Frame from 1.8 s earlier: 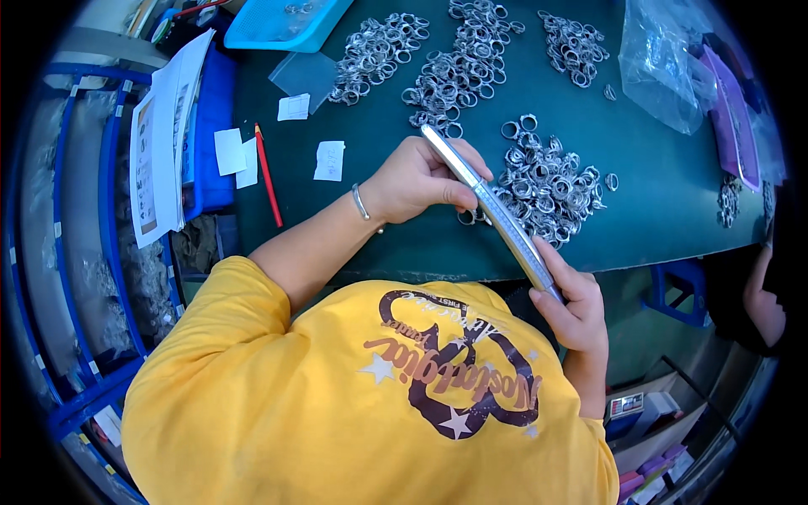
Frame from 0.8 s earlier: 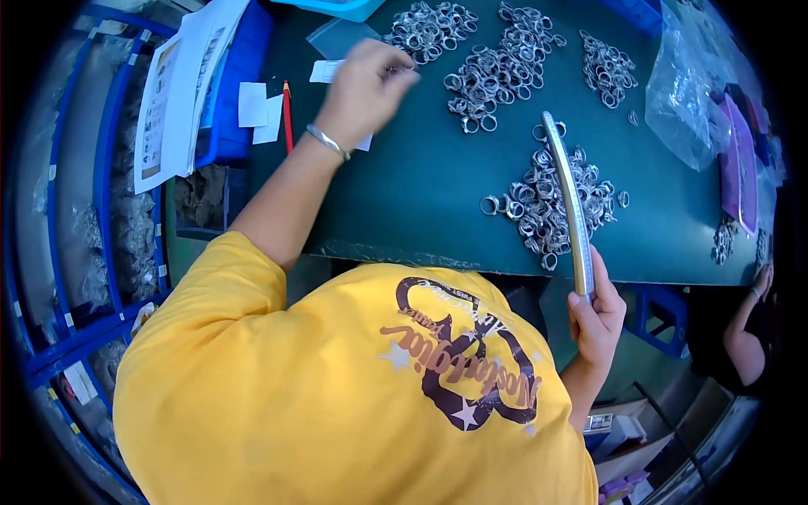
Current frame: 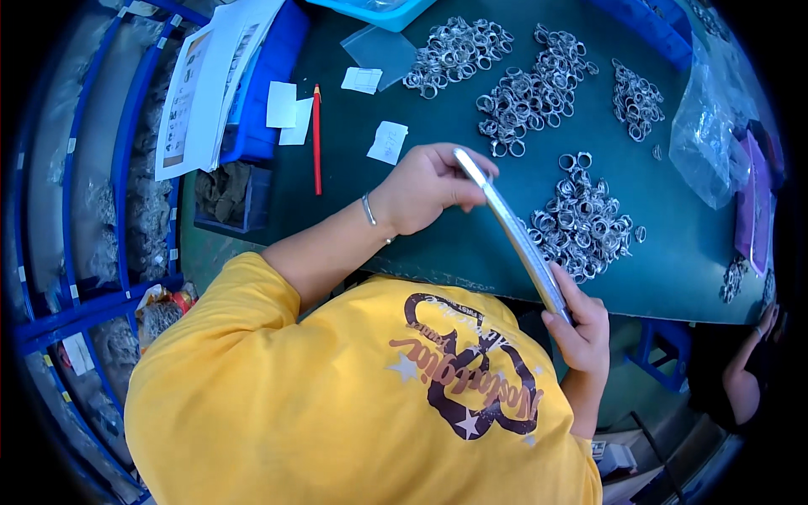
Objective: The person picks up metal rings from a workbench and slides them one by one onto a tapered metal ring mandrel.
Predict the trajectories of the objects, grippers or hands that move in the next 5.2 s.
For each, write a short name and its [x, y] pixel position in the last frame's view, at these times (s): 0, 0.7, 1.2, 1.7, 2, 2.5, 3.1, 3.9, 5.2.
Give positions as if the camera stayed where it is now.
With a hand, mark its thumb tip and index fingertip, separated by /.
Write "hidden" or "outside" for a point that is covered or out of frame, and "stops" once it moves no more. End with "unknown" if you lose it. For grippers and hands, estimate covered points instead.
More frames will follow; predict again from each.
tapered metal ring mandrel: [516, 232] [489, 229] [497, 234] [533, 231] [573, 233] [665, 208] [539, 235] [558, 224] [604, 209]
silver metal ring: [465, 169] [488, 221] [497, 228] [534, 223] [545, 187] hidden hidden hidden hidden
silver metal ring: hidden [517, 227] [517, 227] [517, 227] [517, 227] [510, 222] [488, 160] [449, 111] hidden
left hand: [479, 183]/[493, 166] [483, 245]/[495, 215] [490, 255]/[504, 220] [526, 241]/[537, 218] [528, 210]/[540, 175] [511, 223]/[515, 215] [488, 175]/[505, 161] [425, 104]/[446, 97] [520, 223]/[528, 209]
right hand: [553, 313]/[558, 262] [533, 311]/[529, 256] [546, 314]/[541, 262] [566, 321]/[567, 265] [593, 331]/[594, 272] [670, 257]/[663, 222] [566, 321]/[577, 269] [578, 313]/[582, 265] [595, 296]/[610, 255]

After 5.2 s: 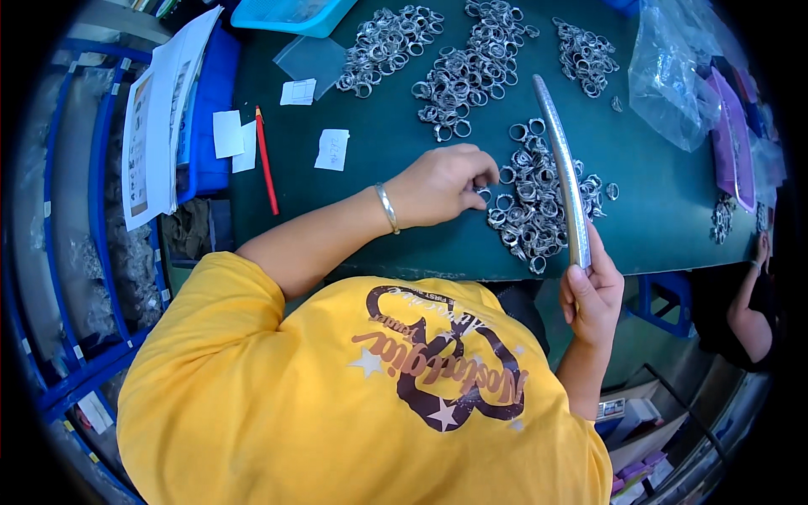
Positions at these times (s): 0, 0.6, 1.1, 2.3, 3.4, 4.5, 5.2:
tapered metal ring mandrel: [567, 173] [499, 217] [469, 219] [641, 167] [564, 187] [534, 222] [569, 197]
silver metal ring: [482, 194] [443, 150] [464, 211] hidden hidden hidden hidden
silver metal ring: [518, 131] [518, 131] [518, 131] [526, 135] [490, 155] [434, 109] hidden
left hand: [481, 203]/[487, 187] [440, 165]/[455, 142] [461, 234]/[468, 205] [515, 145]/[528, 138] [481, 161]/[489, 160] [442, 135]/[445, 106] [498, 169]/[507, 162]
right hand: [572, 265]/[582, 219] [537, 301]/[539, 250] [517, 295]/[516, 242] [651, 218]/[642, 184] [577, 282]/[583, 232] [567, 311]/[567, 258] [577, 289]/[590, 239]

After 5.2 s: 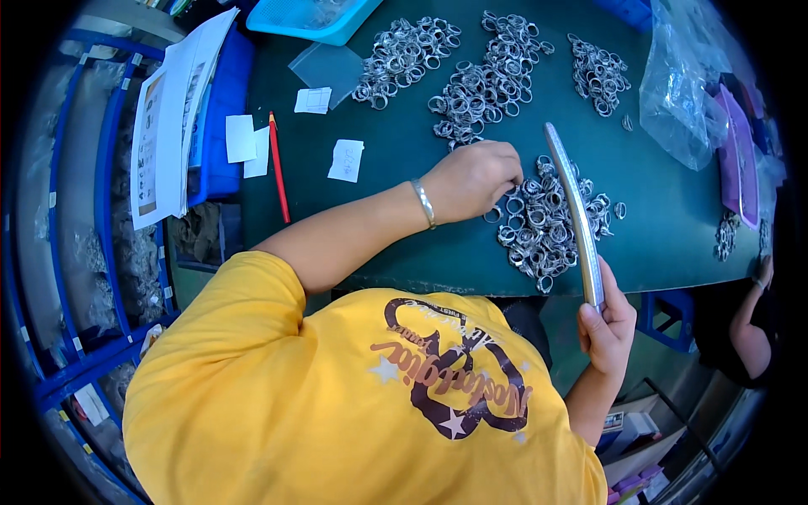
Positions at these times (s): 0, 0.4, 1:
tapered metal ring mandrel: [578, 215] [538, 224] [509, 236]
silver metal ring: [515, 187] [483, 140] [493, 210]
left hand: [510, 185]/[519, 179] [468, 133]/[492, 126] [492, 233]/[495, 202]
right hand: [582, 306]/[597, 257] [561, 313]/[570, 265] [544, 322]/[549, 270]

